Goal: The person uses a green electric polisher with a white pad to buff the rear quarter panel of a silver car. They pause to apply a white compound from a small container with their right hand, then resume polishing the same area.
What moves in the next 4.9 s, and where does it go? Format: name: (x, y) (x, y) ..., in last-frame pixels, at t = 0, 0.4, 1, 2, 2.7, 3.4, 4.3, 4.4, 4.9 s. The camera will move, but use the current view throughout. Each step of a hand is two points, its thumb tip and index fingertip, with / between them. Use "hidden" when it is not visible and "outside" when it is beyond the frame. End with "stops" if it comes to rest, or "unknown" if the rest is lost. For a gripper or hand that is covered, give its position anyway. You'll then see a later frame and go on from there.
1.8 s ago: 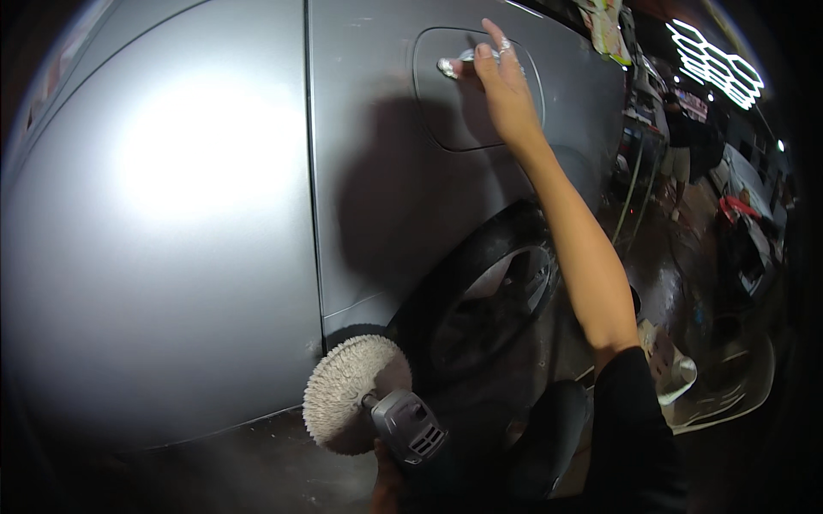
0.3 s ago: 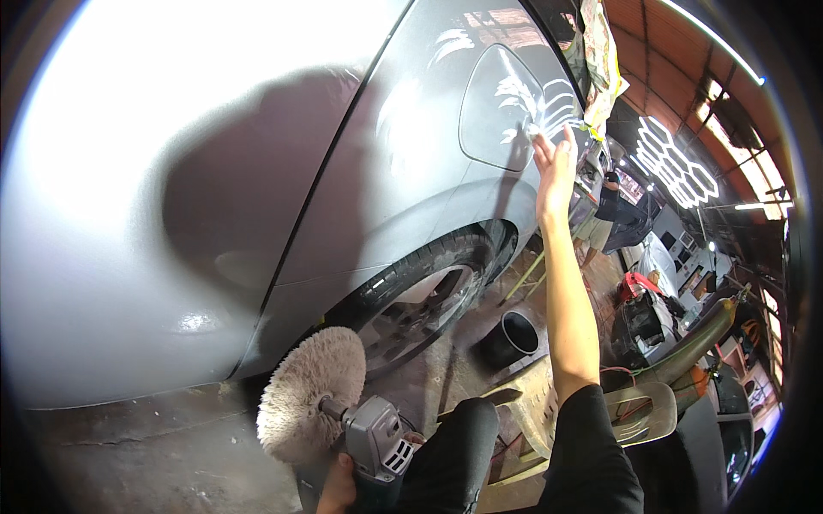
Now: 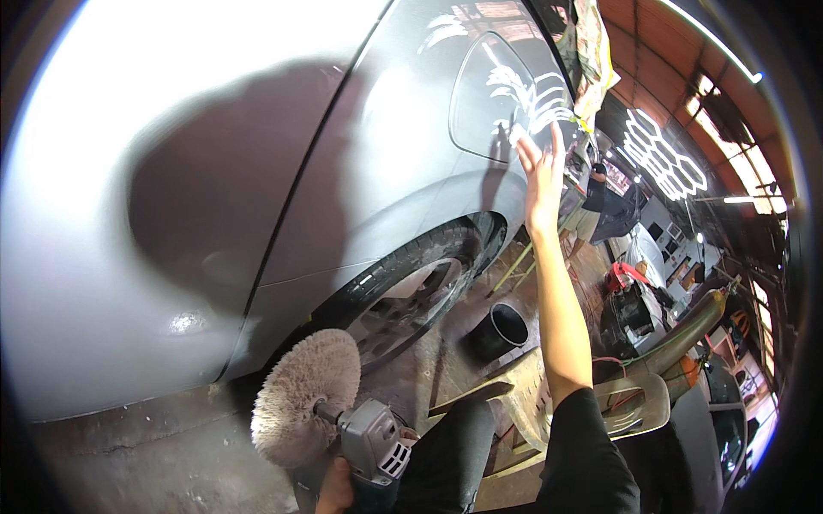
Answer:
green electric polisher with white wool pad: (365, 437) (344, 430) (326, 431) (341, 420) (341, 421) (341, 419) (359, 425) stops
left hand: (331, 456)/(352, 442) (305, 446)/(326, 429) (290, 446)/(309, 429) (313, 438)/(337, 426) (313, 438)/(334, 422) (309, 438)/(328, 418) (328, 443)/(352, 433) stops
right hand: (546, 151)/(551, 128) (573, 139)/(565, 123) (584, 124)/(574, 117) (502, 119)/(526, 76) (384, 234)/(388, 155) (520, 134)/(543, 110) (537, 127)/(541, 110) (526, 149)/(521, 130) (545, 89)/(537, 86)

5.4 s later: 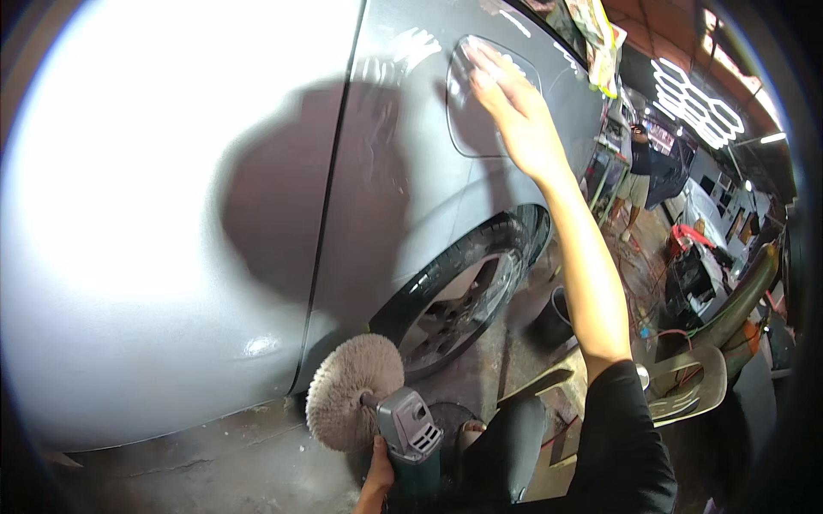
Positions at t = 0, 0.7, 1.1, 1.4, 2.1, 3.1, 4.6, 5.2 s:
green electric polisher with white wool pad: (401, 419) (400, 418) (393, 419) (388, 420) (384, 421) (404, 424) (410, 459) (278, 326)
left hand: (375, 436)/(395, 426) (368, 435)/(395, 423) (363, 434)/(385, 423) (356, 435)/(375, 419) (355, 433)/(375, 421) (372, 439)/(396, 430) (434, 428)/(471, 415) (261, 379)/(317, 299)
right hand: (468, 86)/(466, 58) (397, 202)/(429, 152) (403, 174)/(415, 112) (492, 134)/(500, 119) (471, 159)/(480, 121) (345, 231)/(358, 150) (398, 446)/(388, 415) (394, 447)/(412, 324)

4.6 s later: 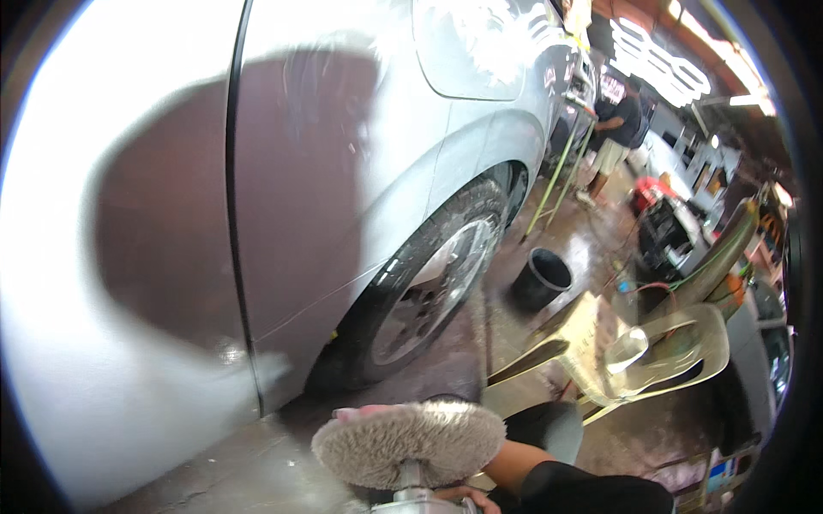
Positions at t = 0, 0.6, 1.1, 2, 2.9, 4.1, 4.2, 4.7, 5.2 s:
green electric polisher with white wool pad: (411, 478) (177, 449) (325, 308) (360, 211) (293, 344) (348, 321) (343, 318) (308, 376) (399, 245)
left hand: (433, 446)/(471, 418) outside/(220, 392) (345, 394)/(261, 317) (300, 224)/(249, 155) (249, 462)/(194, 357) (344, 396)/(328, 394) (352, 398)/(329, 391) (279, 510)/(204, 304) (491, 284)/(339, 146)
right hand: (393, 464)/(372, 424) outside/(398, 367) (405, 452)/(389, 343) (436, 426)/(398, 299) (401, 441)/(378, 339) (409, 418)/(412, 325) (410, 426)/(395, 332) (412, 462)/(364, 353) (433, 431)/(401, 309)

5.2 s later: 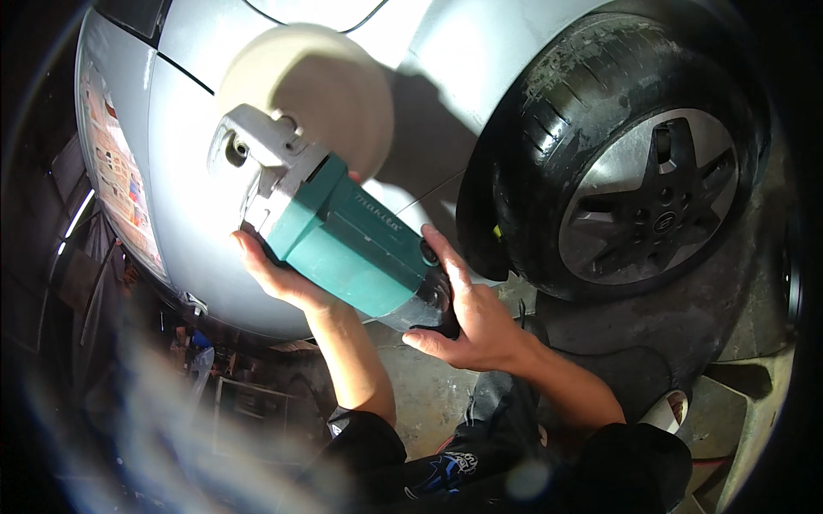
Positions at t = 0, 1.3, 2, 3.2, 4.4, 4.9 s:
green electric polisher with white wool pad: (306, 199) (342, 270) (379, 235) (259, 226) (215, 125) (235, 185)
left hand: (230, 239)/(278, 161) (288, 308)/(314, 239) (307, 293)/(312, 244) (203, 253)/(238, 190) (141, 169)/(181, 116) (170, 216)/(214, 154)
right hand: (411, 339)/(433, 226) (437, 354)/(440, 275) (457, 340)/(482, 255) (373, 330)/(374, 227) (322, 255)/(330, 131) (352, 297)/(349, 185)

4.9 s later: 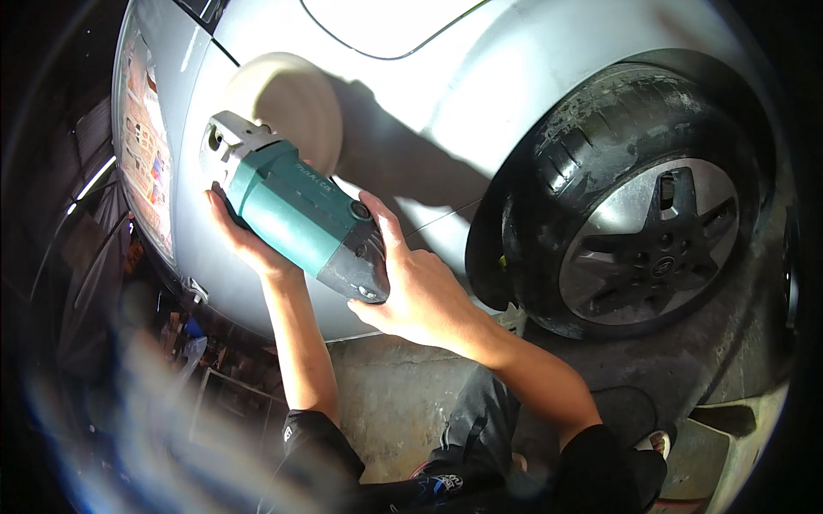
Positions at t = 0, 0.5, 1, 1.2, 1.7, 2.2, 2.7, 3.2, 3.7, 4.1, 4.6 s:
green electric polisher with white wool pad: (273, 180) (340, 49) (410, 25) (342, 78) (294, 180) (395, 83) (322, 126) (358, 42) (383, 32) (294, 116) (408, 14)
left hand: (205, 196)/(255, 147) (228, 24)/(277, 4) outside (238, 48)/(280, 29) (214, 169)/(279, 134) (292, 12)/(318, 7) (229, 97)/(274, 73) outside outside (205, 109)/(241, 81) outside
right hand: (364, 301)/(377, 198) (390, 241)/(465, 114) (419, 240)/(516, 117) (380, 285)/(459, 164) (345, 339)/(408, 234) (386, 295)/(492, 183) (350, 303)/(418, 198) (369, 216)/(441, 111) (379, 212)/(459, 108) (352, 273)/(396, 167) (429, 260)/(524, 107)

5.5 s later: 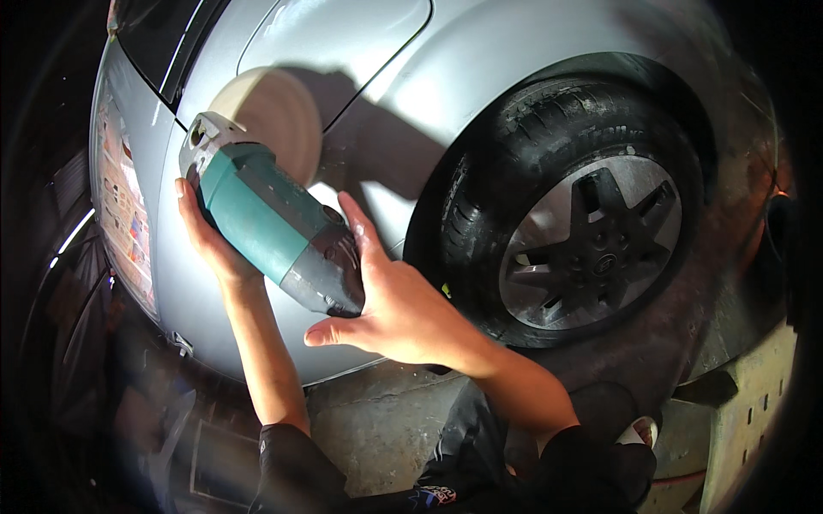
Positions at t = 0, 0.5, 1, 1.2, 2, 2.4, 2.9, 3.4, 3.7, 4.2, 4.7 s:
green electric polisher with white wool pad: (252, 193) (323, 57) (267, 161) (279, 104) (280, 115) (286, 109) (340, 35) (297, 116) (363, 56) (268, 155) (247, 220)
left hand: (180, 186)/(219, 151) (221, 24)/(273, 5) (189, 150)/(233, 110) (190, 83)/(244, 51) (194, 97)/(248, 64) (201, 83)/(258, 52) outside (210, 87)/(266, 55) outside (200, 129)/(245, 107) (189, 226)/(208, 199)
right hand: (314, 331)/(361, 197) (361, 211)/(423, 98) (355, 283)/(384, 153) (360, 240)/(395, 112) (368, 256)/(400, 122) (371, 258)/(406, 128) (391, 185)/(444, 70) (389, 253)/(424, 123) (421, 205)/(464, 78) (333, 291)/(365, 173) (315, 319)/(323, 228)

